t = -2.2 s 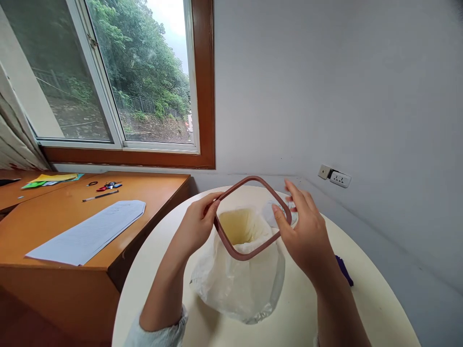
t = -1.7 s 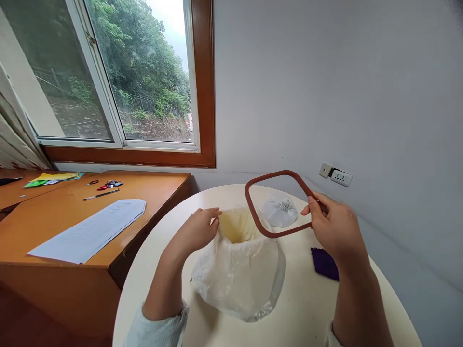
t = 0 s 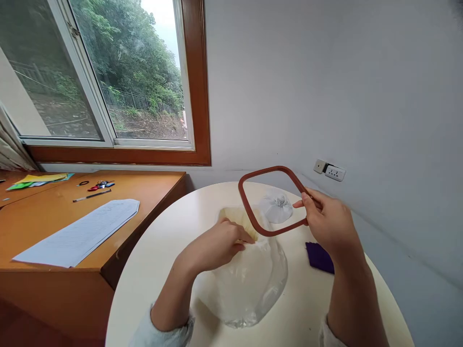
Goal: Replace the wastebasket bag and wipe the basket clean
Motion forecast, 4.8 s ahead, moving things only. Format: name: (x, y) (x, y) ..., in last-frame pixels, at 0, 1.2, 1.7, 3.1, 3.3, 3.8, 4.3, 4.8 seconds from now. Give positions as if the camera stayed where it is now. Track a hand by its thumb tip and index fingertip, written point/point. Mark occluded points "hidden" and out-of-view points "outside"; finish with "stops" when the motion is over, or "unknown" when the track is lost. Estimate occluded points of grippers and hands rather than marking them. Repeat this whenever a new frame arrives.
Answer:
brown plastic rim ring: (274, 200) (271, 203) (263, 219) (263, 247) (262, 246) (262, 248) stops
translucent white liner bag: (245, 272) (251, 288) (250, 292) stops
small pale yellow wastebasket: (243, 253) (258, 268) (259, 269) stops
left hand: (247, 246)/(257, 251) (224, 241)/(233, 241) (231, 227)/(234, 202) (242, 282)/(241, 231) (242, 281)/(242, 230) (241, 281)/(243, 232) (242, 285)/(244, 222) (241, 285)/(249, 230)
right hand: (304, 195)/(297, 206) (302, 201)/(297, 201) (292, 218)/(290, 226) (290, 229)/(289, 237) (287, 227)/(281, 227) (286, 231)/(279, 237) stops

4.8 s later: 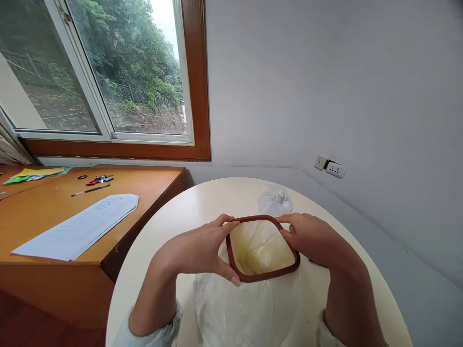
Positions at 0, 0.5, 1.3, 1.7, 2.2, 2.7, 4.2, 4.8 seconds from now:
brown plastic rim ring: (263, 248) (261, 245) (253, 228) (253, 231) (253, 231) (254, 231) (254, 233) (271, 224)
translucent white liner bag: (248, 293) (248, 293) (248, 293) (248, 293) (248, 293) (248, 293) (248, 293) (255, 279)
small pale yellow wastebasket: (259, 270) (257, 267) (250, 256) (249, 257) (249, 258) (250, 258) (251, 259) (267, 252)
left hand: (240, 284)/(249, 226) (238, 277)/(244, 223) (238, 254)/(236, 223) (243, 261)/(238, 231) (247, 265)/(238, 240) (247, 267)/(239, 245) (217, 242)/(222, 243) (212, 245)/(216, 243)
right hand: (285, 230)/(278, 235) (283, 228)/(279, 236) (270, 211)/(265, 212) (269, 211)/(264, 211) (270, 212)/(264, 212) (270, 212)/(264, 210) (302, 244)/(288, 239) (272, 251)/(279, 255)

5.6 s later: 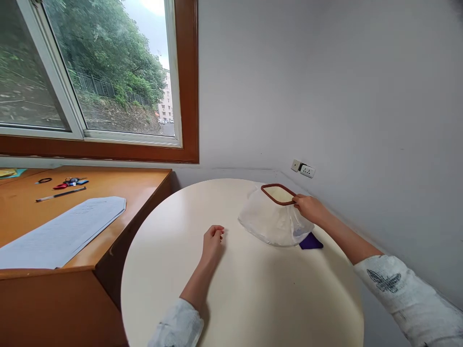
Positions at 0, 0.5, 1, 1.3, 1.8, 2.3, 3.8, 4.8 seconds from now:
brown plastic rim ring: (280, 194) (287, 193) (291, 193) (296, 192) stops
translucent white liner bag: (276, 218) (282, 217) (286, 217) (297, 219) stops
small pale yellow wastebasket: (278, 213) (284, 212) (288, 212) (293, 210) stops
left hand: (221, 231)/(224, 230) (222, 232)/(224, 230) (221, 232)/(224, 231) (220, 231)/(222, 229) (221, 229)/(223, 228) (223, 227)/(226, 227) (223, 225)/(225, 227) (234, 232)/(231, 219)
right hand: (296, 204)/(293, 204) (304, 204)/(302, 203) (310, 202)/(303, 198) (285, 205)/(275, 198) (253, 207)/(252, 199) (267, 211)/(268, 203) (253, 203)/(254, 193) (247, 232)/(244, 220)

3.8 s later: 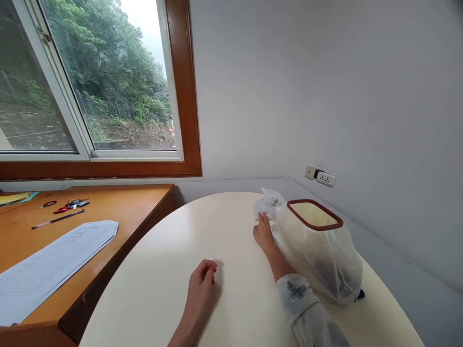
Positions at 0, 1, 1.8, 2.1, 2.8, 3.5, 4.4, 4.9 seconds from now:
left hand: (213, 269)/(216, 272) (228, 279)/(227, 257) unknown
right hand: (259, 226)/(259, 213) (249, 277)/(245, 256) unknown

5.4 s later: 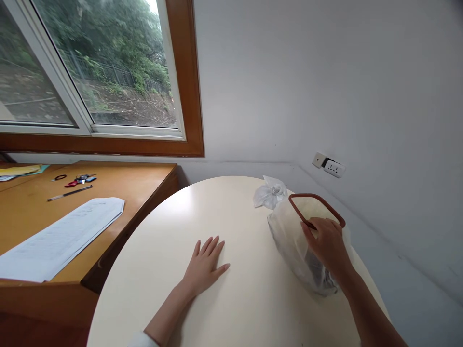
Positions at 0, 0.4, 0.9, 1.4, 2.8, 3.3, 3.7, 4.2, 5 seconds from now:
brown plastic rim ring: (317, 211) (290, 217) (271, 225) (260, 226) (256, 212) (242, 251) (217, 277) (191, 267) (194, 276)
translucent white liner bag: (304, 247) (278, 254) (265, 267) (255, 263) hidden (263, 294) stops
small pale yellow wastebasket: (307, 234) (284, 242) (267, 251) (257, 249) hidden (268, 310) stops
left hand: (226, 265)/(226, 242) (237, 264)/(228, 233) (262, 271)/(231, 224) (261, 265)/(228, 225) unknown
right hand: (303, 224)/(306, 230) (279, 232)/(283, 239) (263, 245)/(267, 256) (254, 249)/(257, 259) (254, 237)/(251, 239) (239, 302)/(228, 303) (214, 332)/(206, 329) (252, 312)/(245, 293) (294, 285)/(280, 265)

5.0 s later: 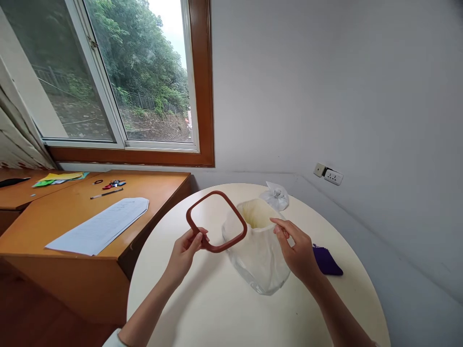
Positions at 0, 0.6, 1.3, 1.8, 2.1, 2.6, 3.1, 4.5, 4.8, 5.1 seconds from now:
brown plastic rim ring: (216, 222) (249, 244) (251, 245) (319, 221) (314, 232) (323, 251) (323, 251) (323, 251) (323, 251) hidden
translucent white liner bag: (259, 249) (259, 249) (259, 249) (259, 249) (259, 249) (259, 249) (254, 256) (252, 238) (252, 223) (253, 221)
left hand: (203, 233)/(208, 232) (225, 246)/(230, 246) (222, 245)/(223, 233) (216, 249)/(219, 245) (218, 252)/(221, 248) (225, 241)/(222, 237) (223, 247)/(223, 247) (223, 213)/(217, 216) (216, 201)/(212, 203) (205, 204)/(201, 205)
right hand: (278, 230)/(269, 220) (274, 244)/(267, 229) (272, 243)/(266, 233) (329, 228)/(326, 227) (325, 236)/(321, 237) (301, 222)/(295, 220) (274, 223)/(270, 213) (285, 220)/(274, 220) (293, 204)/(282, 199) (303, 205)/(292, 201)

